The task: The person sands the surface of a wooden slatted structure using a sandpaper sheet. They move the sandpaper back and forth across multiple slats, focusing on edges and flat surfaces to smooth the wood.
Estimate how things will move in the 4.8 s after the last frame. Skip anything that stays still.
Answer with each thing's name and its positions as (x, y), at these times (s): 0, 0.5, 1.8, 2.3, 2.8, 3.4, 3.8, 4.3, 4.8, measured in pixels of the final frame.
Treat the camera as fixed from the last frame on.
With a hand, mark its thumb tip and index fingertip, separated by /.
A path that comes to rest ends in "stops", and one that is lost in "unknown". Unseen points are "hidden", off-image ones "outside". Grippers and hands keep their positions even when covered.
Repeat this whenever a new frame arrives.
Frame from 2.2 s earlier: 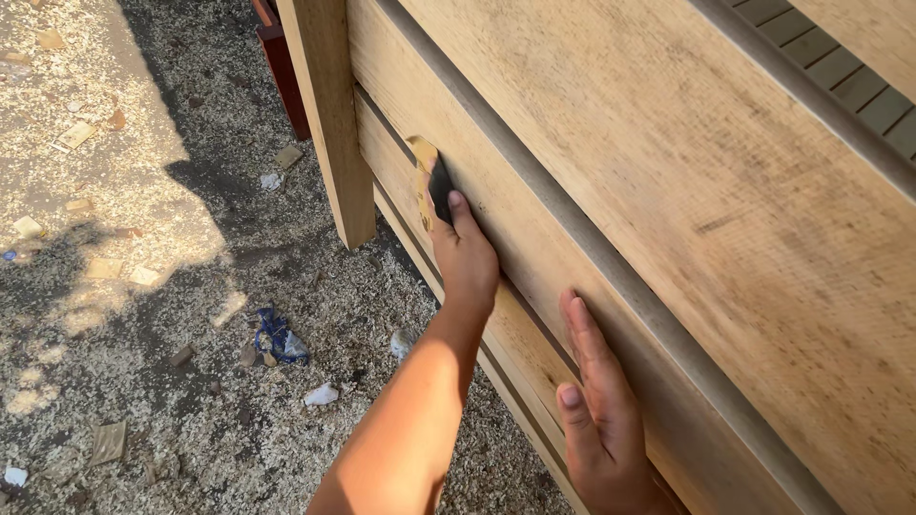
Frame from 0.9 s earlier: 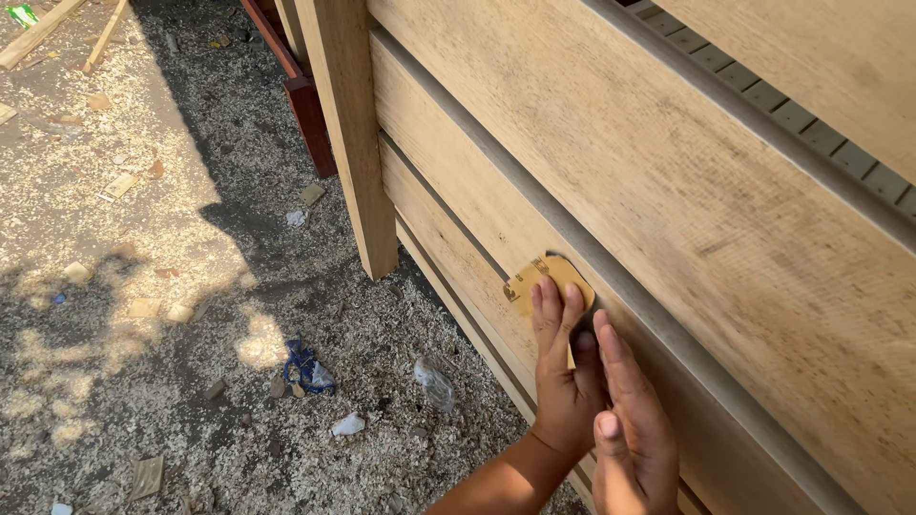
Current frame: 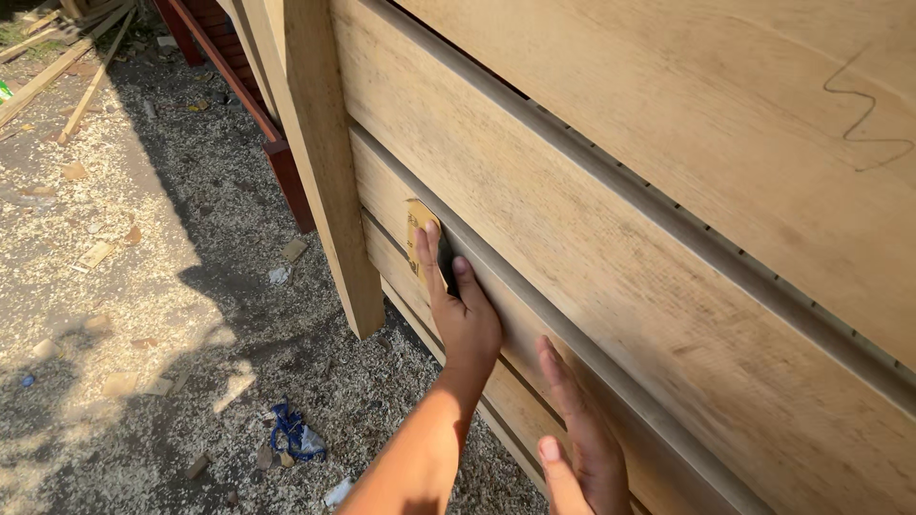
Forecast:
sandpaper sheet, black with tan backing: (428, 239) (423, 246) (424, 264) (399, 244) (388, 238) (418, 282) (417, 290) (432, 306) (420, 286)
left hand: (459, 261)/(434, 224) (453, 276)/(439, 240) (437, 260)/(420, 230) (418, 247)/(406, 225) (408, 239)/(404, 218) (432, 268)/(420, 243) (425, 274)/(413, 250) (447, 304)/(432, 278) (435, 285)/(423, 261)
right hand: (544, 430)/(547, 349) (460, 351)/(484, 287) (453, 319)/(459, 265) (460, 319)/(469, 267) (467, 324)/(477, 273) (445, 310)/(447, 263) (434, 305)/(439, 260) (438, 314)/(443, 268) (452, 324)/(458, 277)

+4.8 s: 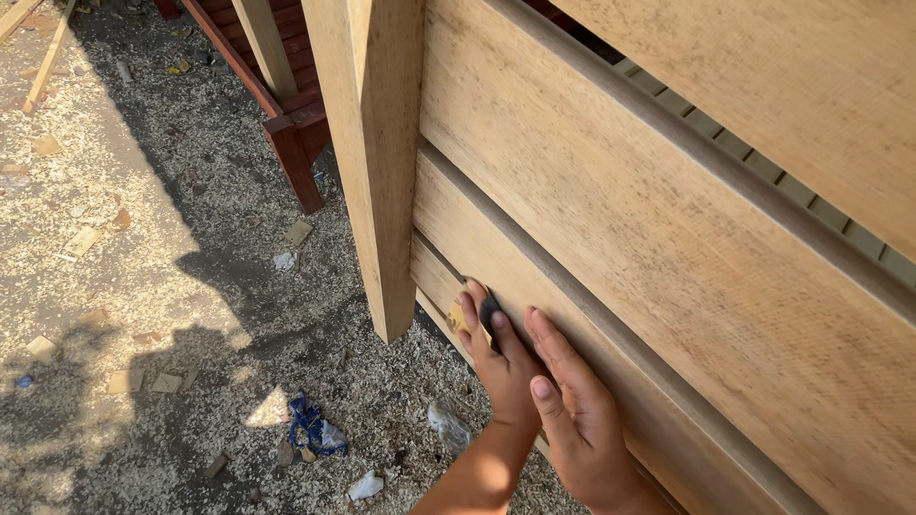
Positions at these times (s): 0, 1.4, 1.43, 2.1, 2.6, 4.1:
sandpaper sheet, black with tan backing: (477, 312) (547, 365) (540, 351) (634, 425) outside (429, 337)
left hand: (496, 313)/(477, 281) (587, 375)/(570, 325) (571, 356)/(552, 306) (698, 482)/(679, 428) outside (396, 359)/(465, 308)
right hand: (538, 379)/(536, 317) (615, 451)/(613, 392) (617, 455)/(616, 397) outside outside (493, 334)/(461, 340)

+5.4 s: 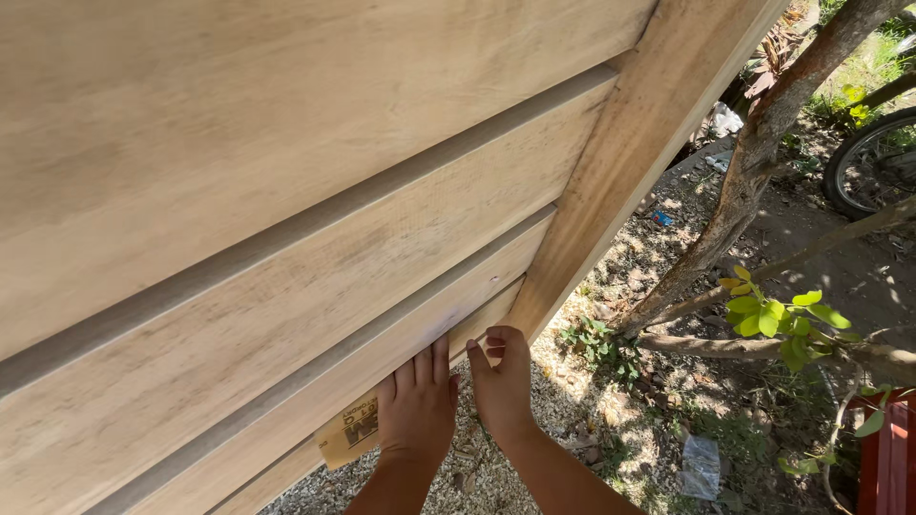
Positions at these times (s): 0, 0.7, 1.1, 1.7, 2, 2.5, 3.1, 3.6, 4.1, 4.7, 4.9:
sandpaper sheet, black with tan backing: (366, 423) (337, 443) (386, 416) (436, 373) (465, 342) (457, 353) (314, 452) outside outside (440, 364) (481, 330)
left hand: (454, 384)/(436, 330) (336, 465)/(331, 418) (367, 440)/(373, 392) (447, 379)/(449, 326) (495, 356)/(493, 298) (491, 360)/(480, 306) (345, 466)/(333, 404) outside outside (471, 362)/(475, 314) (519, 322)/(513, 279)
right hand: (474, 344)/(485, 337) (350, 456)/(332, 457) (393, 413)/(378, 412) (461, 348)/(445, 343) (513, 314)/(491, 313) (505, 320)/(488, 322) (360, 420)/(347, 414) outside outside (493, 325)/(483, 328) (533, 303)/(537, 293)

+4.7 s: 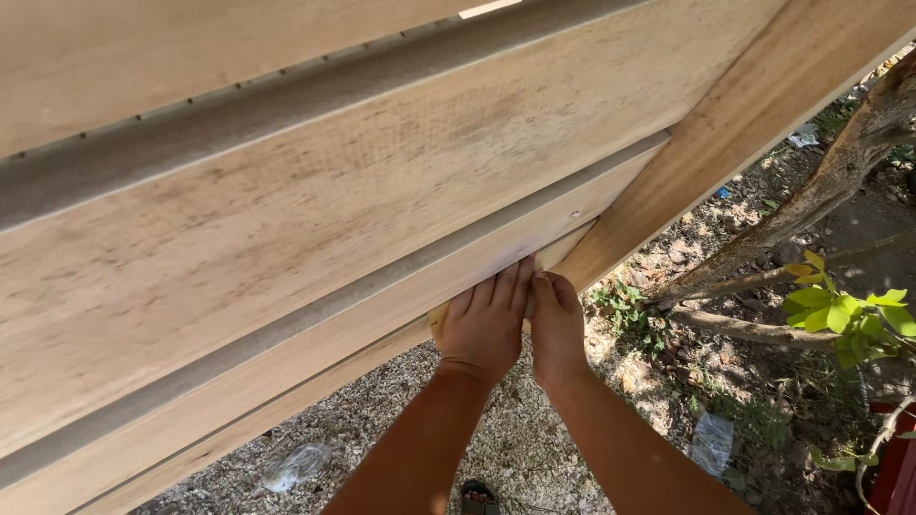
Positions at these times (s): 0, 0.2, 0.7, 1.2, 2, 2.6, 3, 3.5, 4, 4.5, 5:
sandpaper sheet, black with tan backing: (479, 303) (525, 275) (474, 315) outside outside (457, 322) (528, 288) (366, 374) outside outside outside
left hand: (512, 306)/(525, 257) (569, 273)/(571, 224) (484, 327)/(484, 275) outside/(127, 462) outside/(142, 464) (493, 327)/(491, 273) (557, 300)/(561, 248) (363, 387)/(379, 335) outside outside outside
right hand: (540, 272)/(527, 273) (587, 254)/(592, 244) (481, 312)/(501, 269) outside/(127, 466) outside/(144, 467) (499, 332)/(508, 273) (547, 304)/(576, 247) (400, 404)/(403, 342) outside outside outside

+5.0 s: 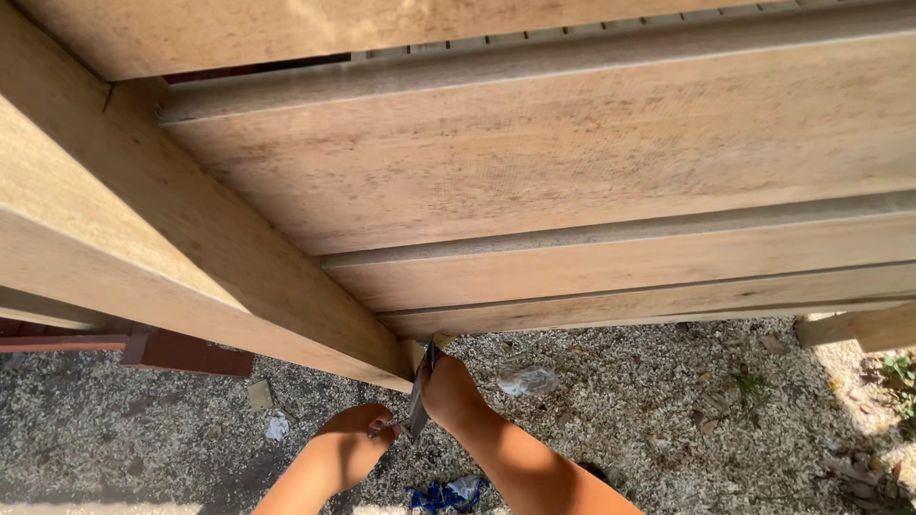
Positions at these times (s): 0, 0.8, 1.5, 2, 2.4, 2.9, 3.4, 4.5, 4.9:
sandpaper sheet, black with tan backing: (424, 383) (403, 333) (406, 337) (404, 342) (392, 338) (400, 346) (402, 348) (416, 351) (407, 365)
left hand: (390, 432)/(386, 431) (463, 407)/(441, 390) (415, 441)/(406, 406) (404, 424)/(399, 387) (414, 430)/(408, 396) (408, 445)/(402, 407) (417, 449)/(412, 414) (421, 468)/(416, 428) (408, 486)/(407, 440)
right hand: (416, 359)/(420, 371) (410, 348)/(404, 340) (420, 362)/(414, 354) (420, 365)/(411, 350) (411, 370)/(404, 354) (408, 369)/(402, 358) (405, 372)/(397, 356) (409, 381)/(405, 360) (385, 403)/(394, 350)

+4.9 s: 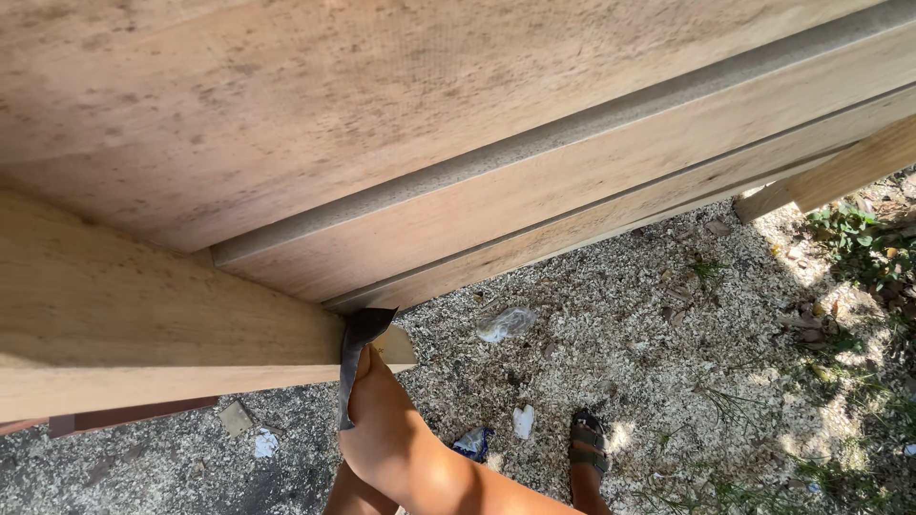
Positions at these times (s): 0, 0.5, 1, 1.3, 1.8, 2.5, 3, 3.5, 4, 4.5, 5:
sandpaper sheet, black with tan backing: (364, 348) (388, 343) (445, 362) (416, 309) (558, 244) (640, 225) (393, 332) (533, 280) (831, 167) (805, 178) (517, 285)
left hand: (403, 465)/(391, 420) (406, 464)/(397, 408) (474, 465)/(471, 387) (369, 324)/(389, 303) (546, 255)/(547, 225) (609, 232)/(611, 223) (345, 337)/(347, 314) (520, 286)/(514, 264) (825, 176)/(812, 161) (800, 178)/(786, 166) (506, 289)/(498, 277)
right hand: (349, 394)/(345, 336) (378, 385)/(367, 325) (452, 351)/(451, 347) (445, 283)/(406, 265) (574, 218)/(541, 198) (683, 200)/(636, 187) (399, 307)/(376, 293) (543, 264)/(529, 251) (843, 155)/(828, 148) (814, 173)/(800, 161) (525, 281)/(512, 265)

